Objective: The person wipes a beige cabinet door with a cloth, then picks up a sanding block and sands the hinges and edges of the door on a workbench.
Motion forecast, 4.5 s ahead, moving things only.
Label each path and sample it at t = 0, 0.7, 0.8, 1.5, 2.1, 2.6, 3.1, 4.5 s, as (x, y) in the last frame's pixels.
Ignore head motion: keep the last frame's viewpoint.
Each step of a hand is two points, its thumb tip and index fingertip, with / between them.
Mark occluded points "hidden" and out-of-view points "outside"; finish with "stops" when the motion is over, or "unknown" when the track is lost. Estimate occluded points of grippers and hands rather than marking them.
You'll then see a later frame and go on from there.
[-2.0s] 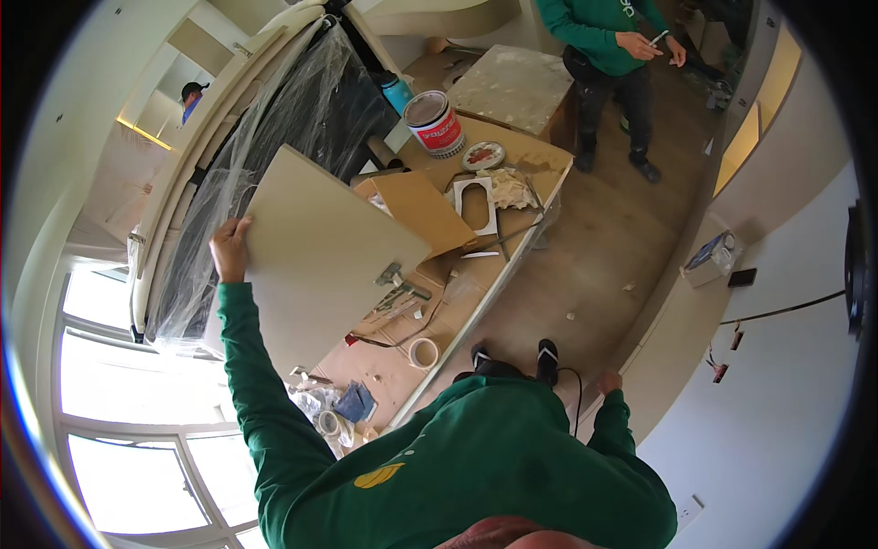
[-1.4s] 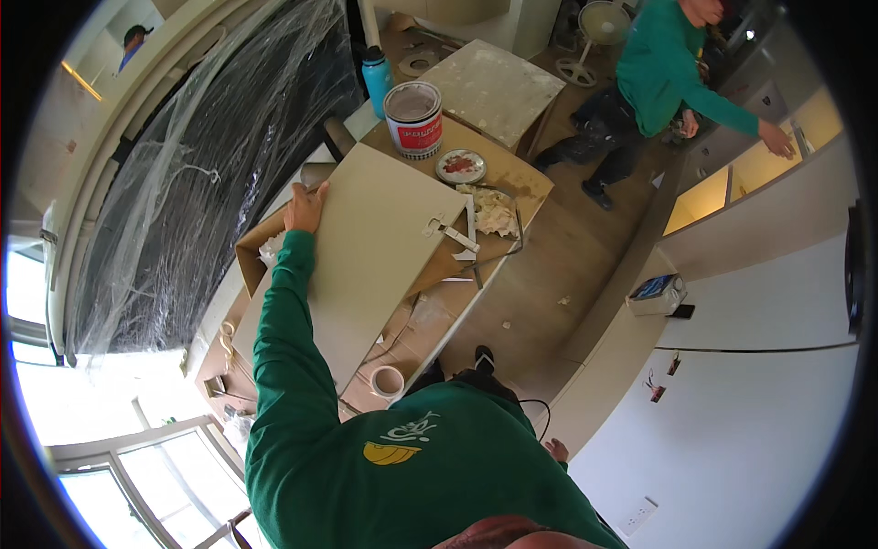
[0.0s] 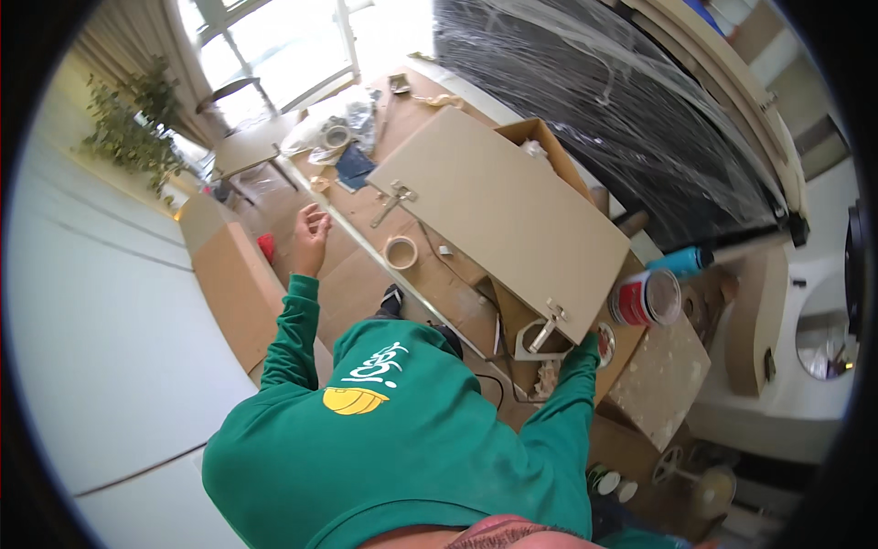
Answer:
white wiping cloth: hidden (618, 344) (606, 330) (576, 342) (578, 339) (578, 327) (576, 329) (534, 319)
left hand: (325, 217)/(317, 204) (517, 162)/(521, 144) (534, 165)/(536, 144) (543, 177)/(537, 150) unknown
right hand: (579, 308)/(581, 301) (643, 331)/(651, 342) (619, 319)/(633, 321) (576, 353)/(570, 327) (581, 356)/(571, 328) (562, 323)/(559, 312) (558, 325)/(559, 315) (512, 327)/(519, 311)

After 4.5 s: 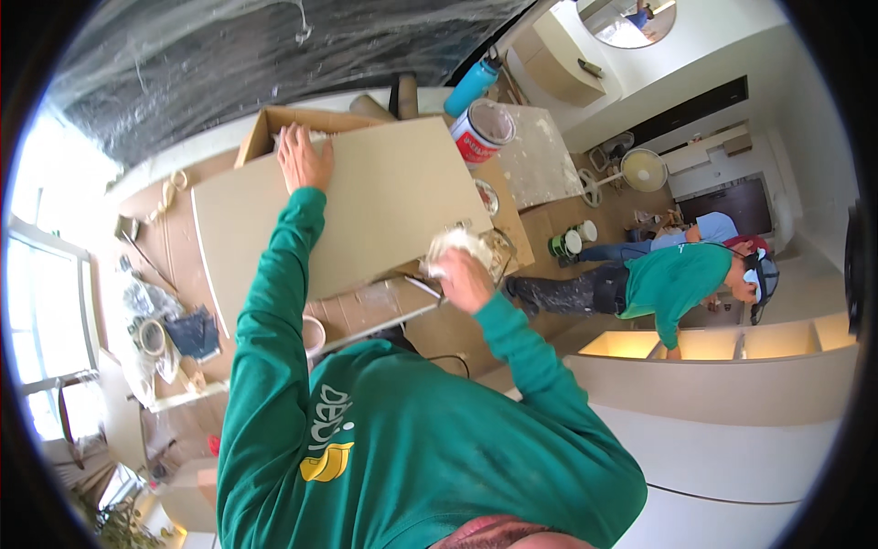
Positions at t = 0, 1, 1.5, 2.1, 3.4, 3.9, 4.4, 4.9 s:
white wiping cloth: (453, 250) (401, 229) (387, 221) (372, 230) (356, 193) (314, 169) (319, 171) (320, 174)
left hand: (325, 138)/(304, 123) (419, 227)/(425, 219) (409, 229)/(424, 223) (396, 235)/(417, 233) (387, 188)/(393, 178) (344, 154)/(340, 144) stops
right hand: (446, 272)/(436, 258) (445, 229)/(477, 220) (451, 216)/(462, 212) (446, 220)/(455, 218) (466, 235)/(467, 226) stops

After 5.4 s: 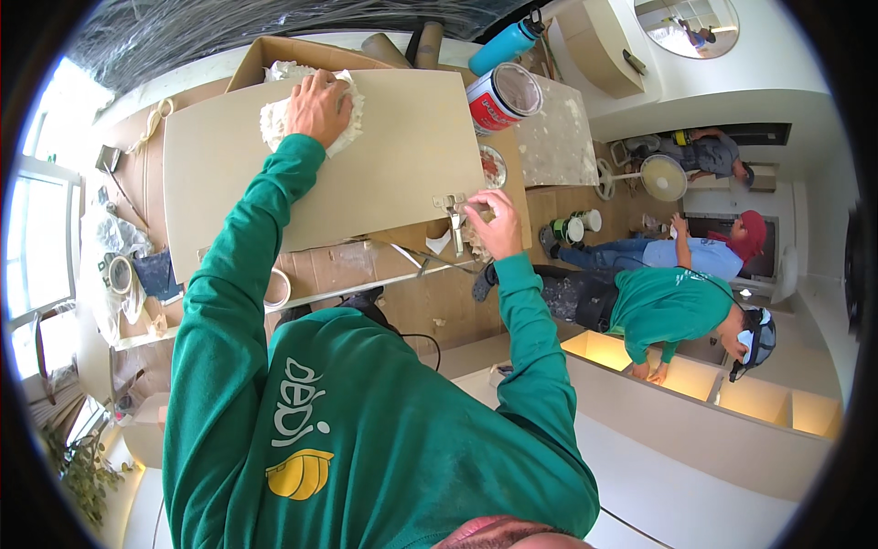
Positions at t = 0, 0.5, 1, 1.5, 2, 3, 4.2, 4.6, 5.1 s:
dark blue flat sanding pad: (156, 273) (156, 273) (156, 273) (167, 257) (132, 270) (494, 220) (471, 240) (467, 227) (461, 226)
left hand: (346, 97)/(345, 86) (360, 105)/(353, 86) (128, 203)/(117, 196) (171, 268)/(142, 266) (142, 245)/(127, 245) (469, 218)/(464, 221) (433, 141)/(429, 121) stops
right hand: (469, 210)/(475, 201) (340, 306)/(336, 297) (318, 318)/(317, 308) (294, 314)/(298, 304) (302, 306)/(305, 296) (513, 249)/(514, 232) (483, 216)/(476, 214) (475, 200)/(468, 200) (468, 201)/(463, 201)

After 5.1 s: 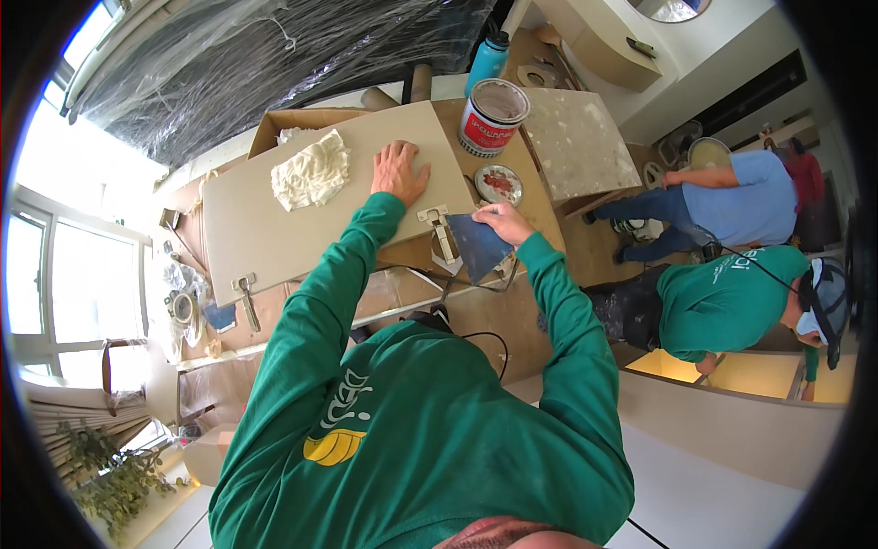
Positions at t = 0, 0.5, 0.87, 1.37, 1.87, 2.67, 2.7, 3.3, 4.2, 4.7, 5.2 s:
dark blue flat sanding pad: (476, 244) (473, 246) (480, 250) (475, 247) (482, 252) (478, 245) (479, 244) (477, 243) (476, 247) (484, 243) (488, 206)
right hand: (472, 217)/(473, 219) (474, 223)/(466, 230) (478, 221)/(479, 223) (474, 217)/(469, 222) (483, 224)/(478, 228) (472, 217)/(473, 218) (472, 216)/(473, 217) (474, 215)/(473, 217) (475, 222)/(472, 226) (485, 227)/(474, 228) (498, 209)/(482, 194)

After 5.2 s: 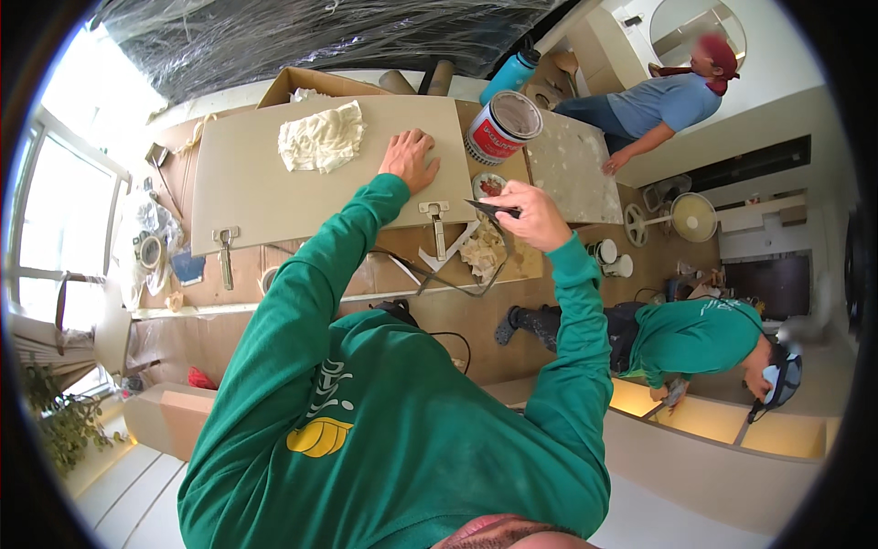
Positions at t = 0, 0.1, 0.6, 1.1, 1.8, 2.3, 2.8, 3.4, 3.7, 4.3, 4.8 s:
dark blue flat sanding pad: (491, 211) (488, 209) (470, 207) (465, 210) (482, 242) (473, 249) (471, 248) (463, 252) (480, 252) (477, 244) (477, 241)
right hand: (500, 217)/(488, 199) (494, 216)/(476, 205) (480, 211)/(467, 207) (475, 213)/(465, 210) (478, 223)/(473, 221) (471, 228)/(467, 228) (468, 231)/(463, 233) (470, 243)/(457, 237) (483, 233)/(478, 228) (471, 222)/(469, 219) (469, 215)/(464, 217)

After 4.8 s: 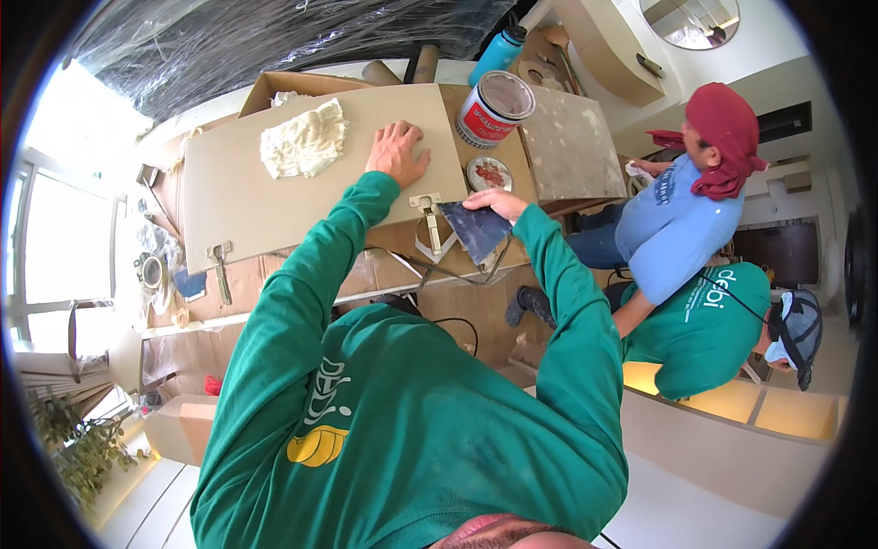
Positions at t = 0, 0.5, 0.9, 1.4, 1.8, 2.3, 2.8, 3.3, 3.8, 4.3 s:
dark blue flat sanding pad: (475, 229) (498, 222) (505, 298) (494, 298) (516, 250) (458, 198) (454, 196) (453, 197) (477, 207) (475, 225)
left hand: (425, 152)/(418, 137) (425, 152)/(419, 137) (427, 203)/(424, 188) (425, 198)/(421, 189) (400, 144)/(399, 129) (393, 139)/(387, 124) stops
right hand: (463, 204)/(459, 205) (509, 208)/(496, 197) (519, 297)/(518, 283) (512, 297)/(511, 285) (523, 240)/(520, 233) (462, 201)/(459, 198) (460, 197)/(458, 194) (460, 198)/(459, 195) (467, 197)/(467, 192) (465, 201)/(467, 198)

